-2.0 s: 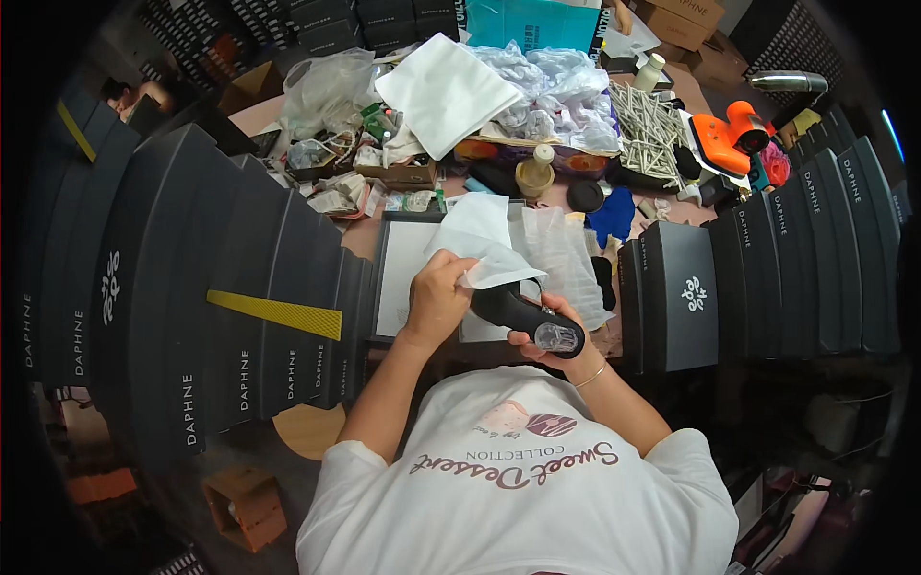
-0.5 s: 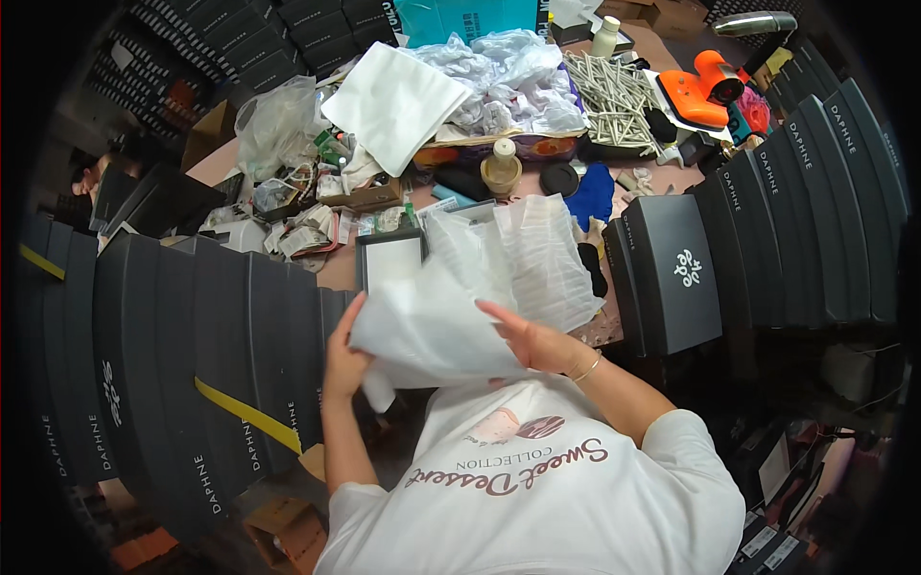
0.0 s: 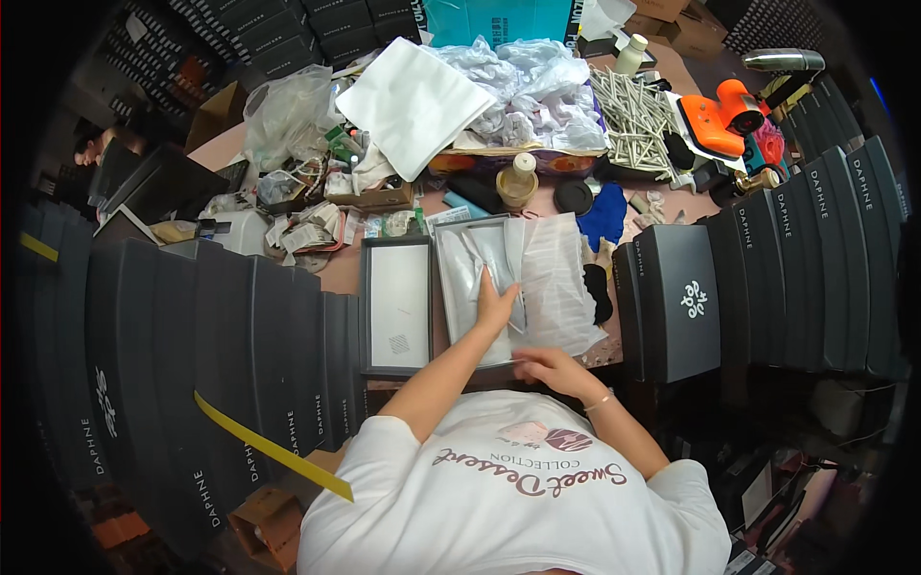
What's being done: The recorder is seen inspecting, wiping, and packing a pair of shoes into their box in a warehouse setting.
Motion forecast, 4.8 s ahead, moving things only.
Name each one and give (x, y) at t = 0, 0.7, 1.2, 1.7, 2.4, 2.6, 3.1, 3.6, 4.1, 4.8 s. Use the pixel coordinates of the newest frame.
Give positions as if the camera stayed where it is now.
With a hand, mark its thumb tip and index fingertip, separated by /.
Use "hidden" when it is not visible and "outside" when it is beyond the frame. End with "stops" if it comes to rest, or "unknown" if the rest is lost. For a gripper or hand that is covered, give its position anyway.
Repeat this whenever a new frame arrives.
white tissue paper sheet: (557, 283) (542, 291) (475, 304) hidden hidden hidden hidden hidden hidden hidden
gray shoebox lid: (397, 306) (397, 306) (364, 336) (460, 347) (446, 325) (450, 316) (548, 458) (135, 481) (239, 384) (417, 265)
gray shoebox base: (479, 295) (479, 295) (479, 295) (479, 295) (472, 296) (471, 290) (513, 333) (446, 379) (457, 381) (461, 354)
dark sticker label: hidden hidden hidden hidden hidden hidden (501, 289) (461, 322) (468, 324) (447, 315)
left hand: (515, 286)/(479, 265) (508, 300)/(479, 270) (435, 351)/(425, 336) (450, 339)/(457, 338) (445, 312)/(439, 308) (444, 277)/(441, 278) (431, 293)/(451, 269) (451, 274)/(488, 278) (461, 337)/(461, 312) (452, 316)/(442, 305)
right hand: (524, 366)/(518, 345) (521, 334)/(525, 300) (479, 330)/(459, 262) (537, 283)/(529, 267) (502, 280)/(512, 280) (495, 274)/(503, 271) (526, 398)/(546, 317) (484, 341)/(459, 311) (488, 330)/(470, 316) (479, 314)/(457, 283)

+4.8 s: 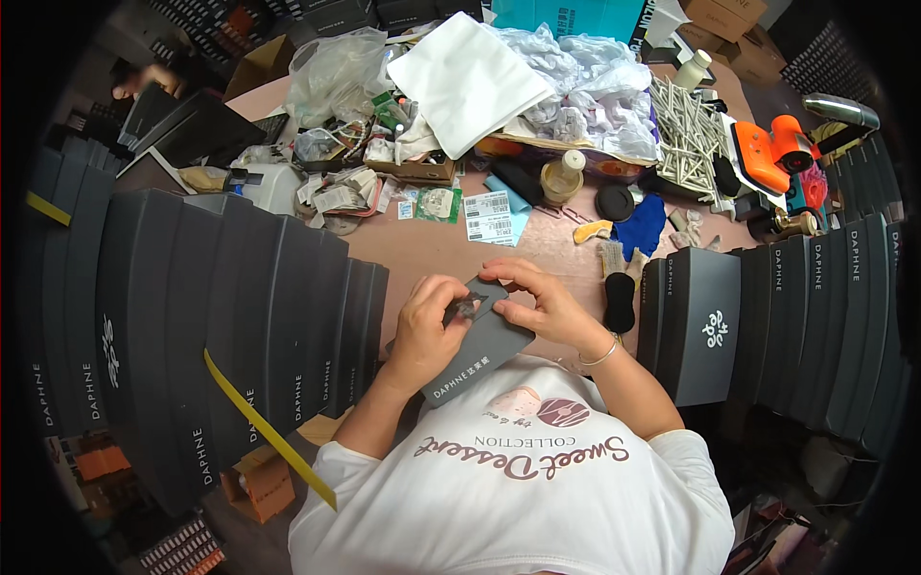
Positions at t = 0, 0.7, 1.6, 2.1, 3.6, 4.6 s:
gray shoebox lid: (468, 305) (468, 308) (455, 310) (462, 306) (453, 306) (436, 312)
gray shoebox base: (479, 352) (477, 354) (470, 359) (482, 350) (471, 353) (460, 355)
dark sticker label: (469, 306) (471, 306) (461, 305) (467, 304) (447, 302) (418, 315)
left hand: (473, 308)/(466, 296) (468, 301)/(467, 292) (478, 309)/(468, 294) (471, 309)/(468, 300) (456, 304)/(449, 295) (440, 317)/(431, 310)
right hand: (501, 310)/(484, 276) (500, 309)/(481, 276) (487, 302)/(488, 293) (513, 276)/(499, 256) (495, 310)/(480, 275) (484, 335)/(476, 290)

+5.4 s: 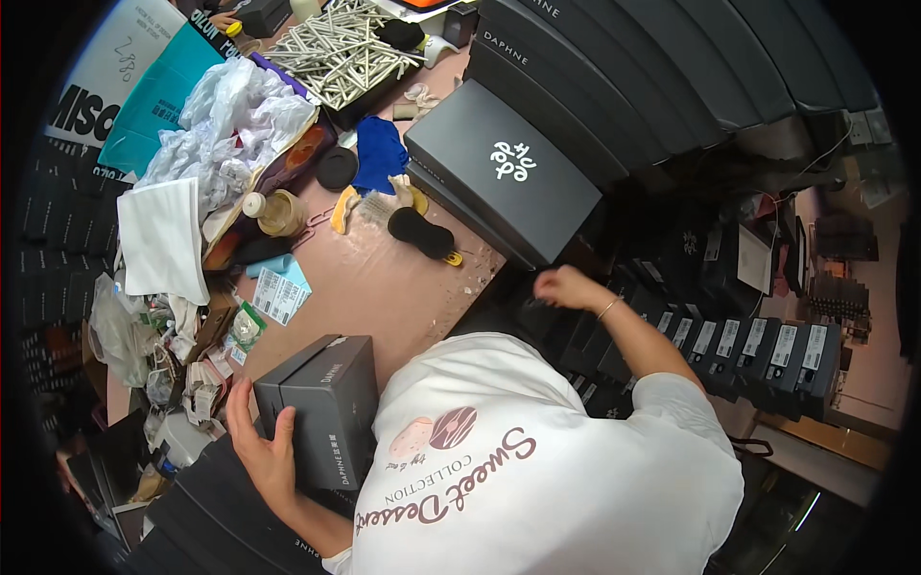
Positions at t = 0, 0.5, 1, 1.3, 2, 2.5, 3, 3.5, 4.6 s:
gray shoebox lid: (283, 391) (286, 419) (274, 418) (288, 388) (294, 387) (252, 356) (277, 392) (286, 397) (295, 387)
gray shoebox base: (331, 417) (331, 415) (318, 408) (323, 386) (333, 374) (282, 345) (303, 381) (315, 387) (328, 384)
small off-white rag: (419, 98) (419, 98) (419, 98) (419, 98) (426, 107) (327, 165) (266, 197) (318, 129) (280, 355)
clear plastic bottle with white cap: (276, 213) (276, 213) (276, 213) (276, 213) (276, 213) (276, 213) (271, 214) (282, 174) (247, 239)
left hand: (290, 409)/(245, 382) (347, 476)/(263, 426) (345, 451)/(276, 433) (367, 434)/(284, 403) (383, 424)/(297, 418) (323, 375)/(259, 359) (351, 402)/(283, 393) (378, 418)/(294, 400) (367, 409)/(291, 396)
right hand: (543, 291)/(542, 292) (608, 270)/(618, 275) (426, 202)/(425, 198) (398, 189)/(400, 187) (442, 138)/(443, 136) (319, 155)/(320, 152) (274, 208)/(258, 195) (305, 145)/(307, 129) (332, 393)/(309, 399)

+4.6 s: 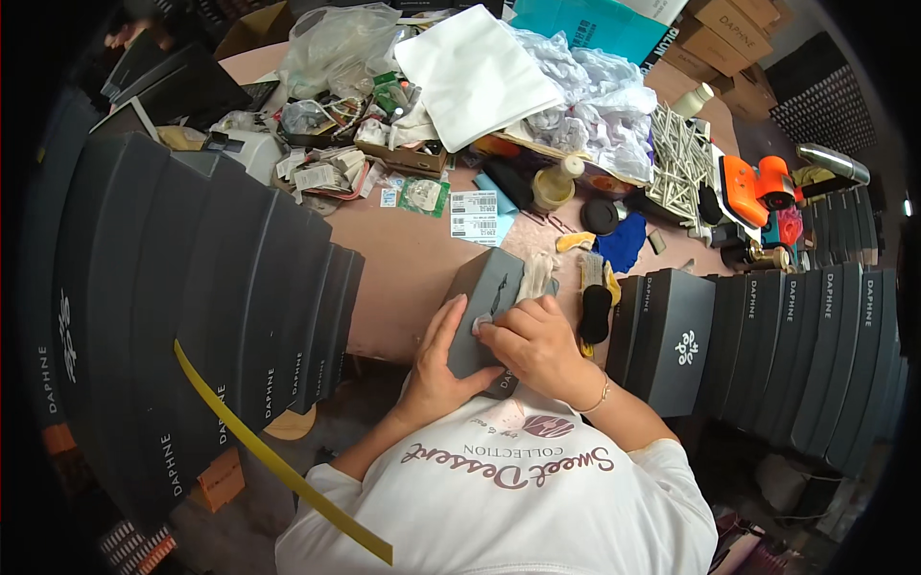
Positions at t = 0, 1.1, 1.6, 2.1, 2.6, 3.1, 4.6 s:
small off-white rag: (534, 282) (549, 271) (548, 280) (546, 274) (556, 279) (554, 288) (572, 272)
right hand: (502, 338)/(489, 322) (494, 323)/(491, 316) (502, 305)/(497, 295) (511, 296)/(503, 285) (502, 319)/(491, 305) (505, 318)/(495, 304) (503, 304)/(506, 302)

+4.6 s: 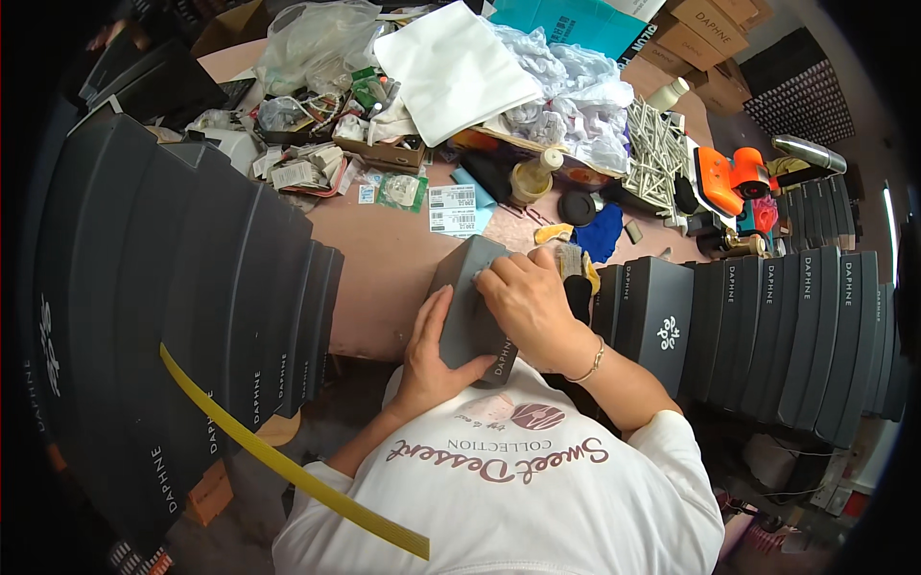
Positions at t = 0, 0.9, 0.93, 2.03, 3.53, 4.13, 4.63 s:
small off-white rag: (560, 262) (559, 269) (560, 270) (557, 270) (497, 251) (502, 241) (504, 234)
right hand: (490, 296)/(493, 294) (487, 303)/(488, 299) (489, 298)/(489, 294) (486, 291)/(483, 279) (494, 270)/(493, 253) (499, 263)/(503, 249) (506, 245)/(507, 237)

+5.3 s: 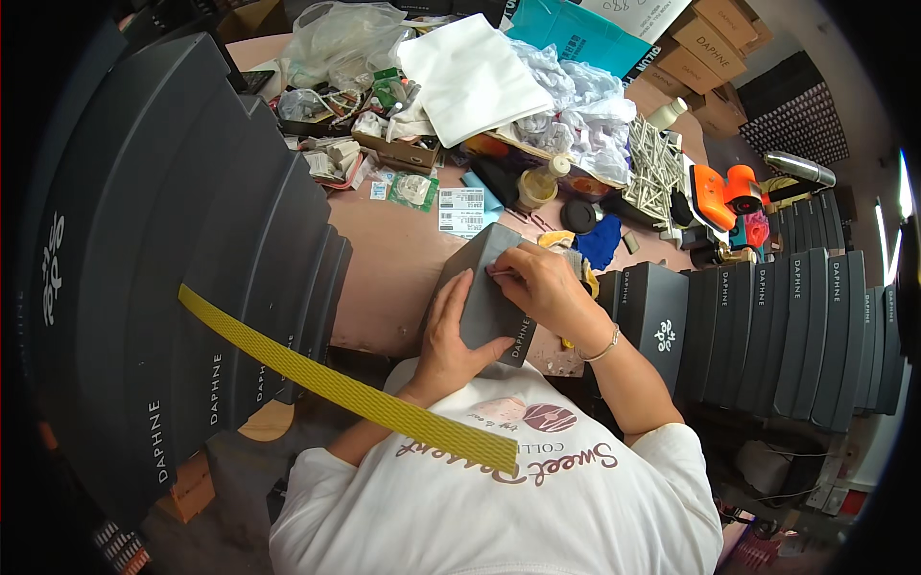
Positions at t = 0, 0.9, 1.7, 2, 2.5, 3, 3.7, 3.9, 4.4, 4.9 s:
gray shoebox lid: hidden (472, 267) (485, 267) (502, 268) (526, 279) (526, 279) (526, 279) (526, 279) (496, 259) (508, 254)
gray shoebox base: hidden (503, 301) (506, 304) (515, 303) (516, 318) (516, 318) (516, 318) (516, 318) (516, 292) (519, 292)
small off-white rag: (561, 260) (560, 261) (573, 260) (546, 291) (533, 307) (545, 296) (520, 294) (495, 267) (478, 317) (544, 268)
right hand: (502, 283)/(501, 267) (504, 278)/(498, 269) (499, 280)/(500, 273) (542, 253)/(529, 250) (522, 274)/(517, 270) (551, 254)/(539, 259) (516, 281)/(513, 281) (493, 279)/(497, 269) (493, 317)/(491, 308) (524, 212)/(525, 211)

